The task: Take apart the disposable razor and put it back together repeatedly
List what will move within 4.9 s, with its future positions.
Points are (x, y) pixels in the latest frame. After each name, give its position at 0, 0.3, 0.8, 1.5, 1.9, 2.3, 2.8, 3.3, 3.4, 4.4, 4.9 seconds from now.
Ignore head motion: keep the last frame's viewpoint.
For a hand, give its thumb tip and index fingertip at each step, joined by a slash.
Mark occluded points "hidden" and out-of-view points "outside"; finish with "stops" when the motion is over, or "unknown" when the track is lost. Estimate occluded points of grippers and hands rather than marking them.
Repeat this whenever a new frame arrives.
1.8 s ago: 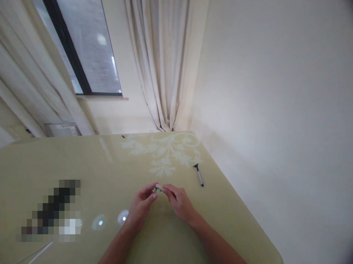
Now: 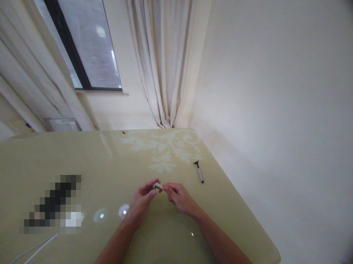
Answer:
black and silver razor handle: (200, 173) (200, 173) (200, 173) (200, 173) (200, 173) (200, 173) (200, 173) (200, 173) (200, 174) (152, 176) (152, 179)
green razor blade cartridge: (155, 186) (155, 187) (157, 187) (156, 188) (156, 187) (161, 185) (188, 170) (190, 172) (189, 171) (138, 180) (137, 180)
green razor blade cartridge: (196, 162) (196, 162) (196, 162) (196, 162) (196, 162) (196, 162) (196, 162) (196, 162) (196, 162) (149, 169) (150, 167)
white toothbrush with dark bristles: (164, 188) (165, 191) (169, 184) (166, 192) (167, 188) (196, 175) (214, 167) (211, 168) (211, 168) (211, 168) (202, 164)
left hand: (157, 190)/(157, 181) (157, 191)/(157, 181) (158, 191)/(157, 181) (155, 190)/(157, 182) (152, 189)/(156, 181) (161, 187)/(160, 181) (188, 172)/(186, 168) (188, 175)/(187, 167) (187, 174)/(186, 168) (136, 183)/(139, 176) (136, 181)/(139, 175)

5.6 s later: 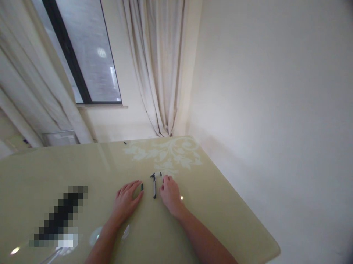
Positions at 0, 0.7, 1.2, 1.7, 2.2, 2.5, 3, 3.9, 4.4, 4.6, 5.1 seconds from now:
black and silver razor handle: (155, 187) (152, 186) (169, 198) (170, 207) (188, 182) (205, 175) (197, 178) (175, 195) (174, 204) (174, 199) (174, 200)
green razor blade cartridge: (142, 187) (142, 187) (142, 187) (142, 187) (142, 187) (142, 187) (150, 190) (165, 197) (165, 202) (161, 195) (161, 196)
green razor blade cartridge: (152, 175) (151, 171) (162, 189) (161, 196) (175, 190) (191, 177) stops
left hand: (140, 190)/(141, 182) (155, 194)/(153, 202) (159, 195)/(159, 190) (159, 201)/(161, 193) (173, 194)/(174, 185) (189, 182)/(189, 175) (153, 188)/(153, 181) (166, 204)/(163, 191) (166, 200)/(168, 198) (162, 199)/(164, 192) (162, 203)/(163, 192)
right hand: (165, 187)/(161, 182) (172, 182)/(171, 188) (165, 194)/(163, 203) (166, 195)/(166, 210) (192, 170)/(184, 181) (212, 165)/(204, 173) (202, 166)/(194, 174) (164, 198)/(164, 200) (166, 205)/(163, 199) (168, 198)/(167, 196) (167, 199)/(166, 201)

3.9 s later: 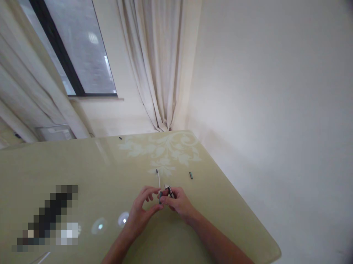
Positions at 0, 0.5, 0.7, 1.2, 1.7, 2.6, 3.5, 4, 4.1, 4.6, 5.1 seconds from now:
black and silver razor handle: (171, 194) (170, 203) (170, 198) (170, 200) (170, 200) (171, 202) (171, 200) (171, 200) (172, 200) (171, 199) (170, 198)
left hand: (161, 203)/(159, 189) (161, 200)/(164, 197) (156, 199)/(160, 191) (157, 203)/(158, 191) (157, 203)/(158, 191) (159, 204)/(159, 195) (159, 203)/(160, 191) (159, 203)/(160, 190) (159, 203)/(160, 191) (158, 201)/(159, 190) (158, 198)/(157, 189)
right hand: (159, 198)/(160, 200) (161, 205)/(158, 198) (164, 198)/(162, 196) (163, 199)/(161, 200) (163, 200)/(162, 201) (161, 202)/(162, 204) (162, 200)/(163, 203) stops

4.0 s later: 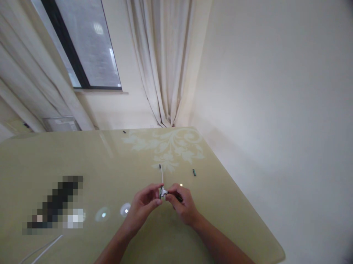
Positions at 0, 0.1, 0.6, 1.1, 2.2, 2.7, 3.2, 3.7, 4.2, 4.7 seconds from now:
black and silver razor handle: (175, 196) (175, 196) (174, 195) (173, 194) (206, 174) stops
green razor blade cartridge: (161, 194) (161, 193) (160, 191) (160, 189) (202, 163) stops
green razor blade cartridge: (194, 172) (194, 172) (194, 172) (194, 172) hidden (192, 171) (170, 190) (171, 192) (171, 196) (160, 186)
white toothbrush with dark bristles: (162, 180) (162, 180) (162, 180) (162, 180) (190, 167) (210, 162) (177, 181) (177, 182) (176, 186) (173, 184)
left hand: (163, 198)/(163, 186) (163, 199)/(163, 187) (162, 196)/(162, 186) (161, 193)/(161, 184) (183, 180)/(182, 185) (191, 173)/(190, 169) (169, 193)/(164, 184) (169, 195)/(168, 193) (168, 197)/(170, 187) (161, 190)/(159, 180)
right hand: (166, 195)/(166, 199) (166, 195)/(166, 198) (165, 194)/(164, 196) (164, 193)/(165, 192) (189, 165)/(189, 173) (205, 159)/(201, 167) (167, 186)/(169, 189) (170, 187)/(173, 190) (167, 191)/(172, 195) (172, 184)/(167, 191)

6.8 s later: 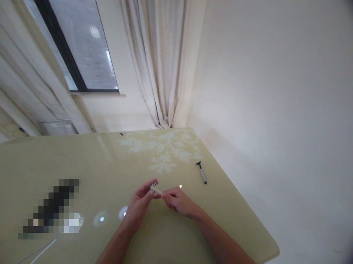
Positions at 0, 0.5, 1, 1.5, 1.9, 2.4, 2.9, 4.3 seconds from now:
black and silver razor handle: (203, 174) (203, 174) (203, 174) (203, 174) (203, 174) (203, 174) (201, 169) (148, 179)
green razor blade cartridge: (199, 163) (199, 163) (199, 163) (199, 163) (199, 163) (199, 163) (197, 163) (146, 167)
green razor blade cartridge: (154, 185) (154, 187) (152, 185) (150, 183) (178, 176) (189, 172) (182, 173) (137, 177)
white toothbrush with dark bristles: hidden (165, 187) (161, 194) (176, 175) (209, 166) (205, 165) stops
left hand: (155, 190)/(155, 181) (154, 191)/(154, 182) (152, 189)/(154, 181) (152, 186)/(152, 181) (182, 178)/(178, 173) (190, 175)/(190, 170) (183, 177)/(182, 172) (134, 180)/(135, 173)

